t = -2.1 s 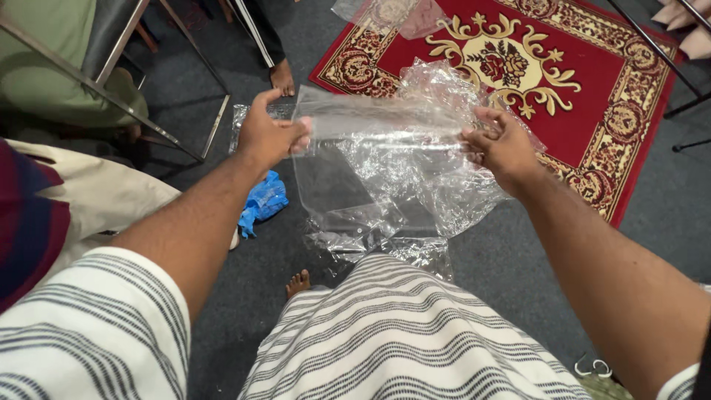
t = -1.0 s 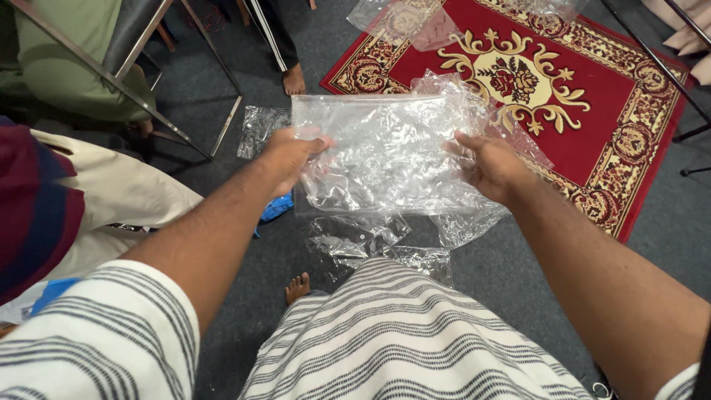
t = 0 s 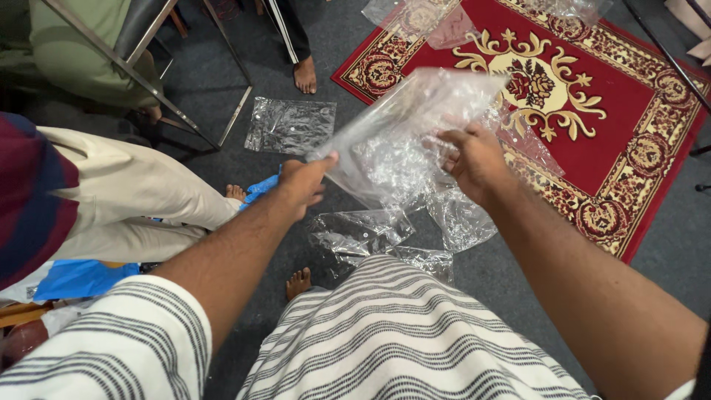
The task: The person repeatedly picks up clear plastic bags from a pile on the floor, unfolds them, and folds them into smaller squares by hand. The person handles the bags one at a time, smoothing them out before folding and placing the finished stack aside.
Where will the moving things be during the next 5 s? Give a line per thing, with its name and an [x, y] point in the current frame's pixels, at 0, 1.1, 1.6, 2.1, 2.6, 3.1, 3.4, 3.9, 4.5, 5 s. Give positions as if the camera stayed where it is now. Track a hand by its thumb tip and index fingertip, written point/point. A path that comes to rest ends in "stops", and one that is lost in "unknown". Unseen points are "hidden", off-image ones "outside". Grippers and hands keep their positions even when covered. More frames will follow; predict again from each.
clear plastic bag: [409, 131] [398, 140] [412, 153] [401, 137] [395, 151] [391, 156] [392, 146] [373, 159] [364, 150] [371, 153]
left hand: [338, 152]/[321, 159] [373, 117]/[368, 88] [339, 126]/[330, 121] [324, 108]/[324, 103] [308, 96]/[319, 90] [302, 76]/[308, 91] [317, 93]/[303, 74] [361, 118]/[365, 100] [339, 91]/[341, 73] [301, 81]/[304, 73]
right hand: [446, 134]/[441, 128] [459, 66]/[464, 40] [482, 93]/[482, 94] [499, 90]/[496, 91] [501, 92]/[492, 90] [492, 99]/[490, 98] [495, 101]/[499, 79] [433, 136]/[424, 113] [411, 160]/[413, 162] [462, 134]/[465, 142]

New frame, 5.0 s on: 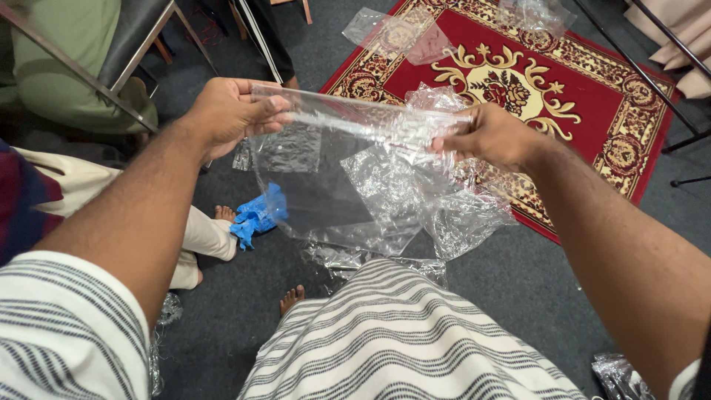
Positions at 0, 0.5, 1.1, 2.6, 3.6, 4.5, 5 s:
clear plastic bag: [353, 167] [378, 146] [372, 180] [357, 133] [341, 156] [134, 305] outside
left hand: [281, 101]/[285, 94] [298, 143]/[305, 140] [308, 181]/[296, 147] [320, 121]/[330, 125] [313, 159]/[297, 130] [104, 287]/[124, 287] outside
right hand: [440, 144]/[444, 151] [463, 96]/[446, 107] [442, 142]/[459, 125] [405, 127]/[395, 135] [398, 150]/[395, 132] [200, 249]/[216, 246] outside

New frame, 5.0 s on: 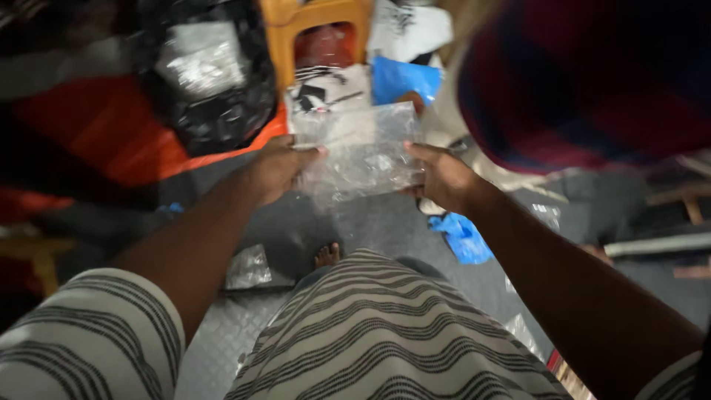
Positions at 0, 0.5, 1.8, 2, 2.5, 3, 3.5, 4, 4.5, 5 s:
clear plastic bag: [359, 152] [221, 69] [181, 42] [185, 33] [185, 33] hidden hidden hidden hidden hidden
left hand: [321, 154]/[321, 150] [208, 112]/[206, 111] [175, 84]/[158, 69] [161, 94]/[157, 79] [197, 34]/[204, 37] [356, 129]/[357, 136] [443, 295]/[435, 293] outside outside outside
right hand: [408, 150]/[397, 153] [281, 75]/[281, 80] [239, 68]/[248, 75] [257, 79]/[263, 88] [285, 42]/[283, 52] [374, 204]/[369, 202] [420, 363]/[415, 355] outside outside outside

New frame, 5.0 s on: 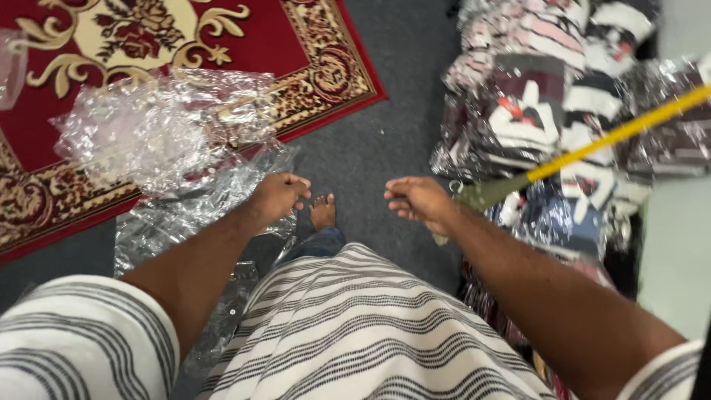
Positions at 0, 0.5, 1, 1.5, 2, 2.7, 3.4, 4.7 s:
clear plastic bag with round sticker: [228, 109] [228, 109] [228, 109] [240, 96] [242, 95] outside outside outside
left hand: [306, 186]/[309, 188] [260, 98]/[269, 104] [294, 99]/[300, 104] [287, 102]/[285, 104] [287, 98]/[285, 100] [291, 10]/[255, 25] outside outside
right hand: [393, 185]/[388, 188] [311, 64]/[312, 72] [277, 70]/[278, 75] [268, 97]/[268, 94] [265, 98]/[270, 99] outside outside outside

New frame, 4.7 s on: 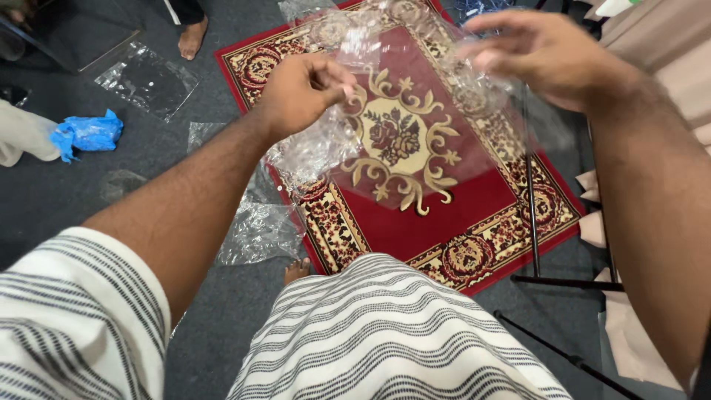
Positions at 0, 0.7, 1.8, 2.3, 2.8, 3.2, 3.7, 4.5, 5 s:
clear plastic bag with round sticker: [428, 111] [325, 108] [308, 145] [300, 146] [317, 98] [320, 112] [304, 145] [170, 195] outside
left hand: [350, 92]/[351, 82] [222, 52]/[231, 49] [205, 105]/[207, 101] [237, 72]/[253, 65] [187, 27]/[264, 79] [278, 102]/[277, 95] [244, 150]/[250, 130] [59, 210]/[94, 199] outside
right hand: [492, 59]/[480, 38] [396, 80]/[391, 74] [380, 95]/[369, 95] [297, 125]/[299, 83] [344, 73]/[346, 77] [347, 84]/[346, 89] [321, 80]/[319, 56] [150, 110]/[180, 99] outside

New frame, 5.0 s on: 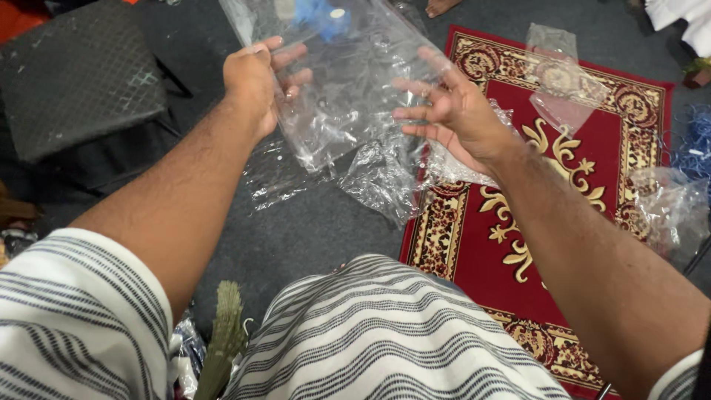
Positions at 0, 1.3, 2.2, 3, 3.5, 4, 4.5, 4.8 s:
clear plastic bag with round sticker: [339, 67] outside outside outside outside outside outside outside
left hand: [260, 49]/[279, 41] outside outside outside outside outside outside outside
right hand: [424, 102]/[424, 52] outside outside outside outside outside outside outside

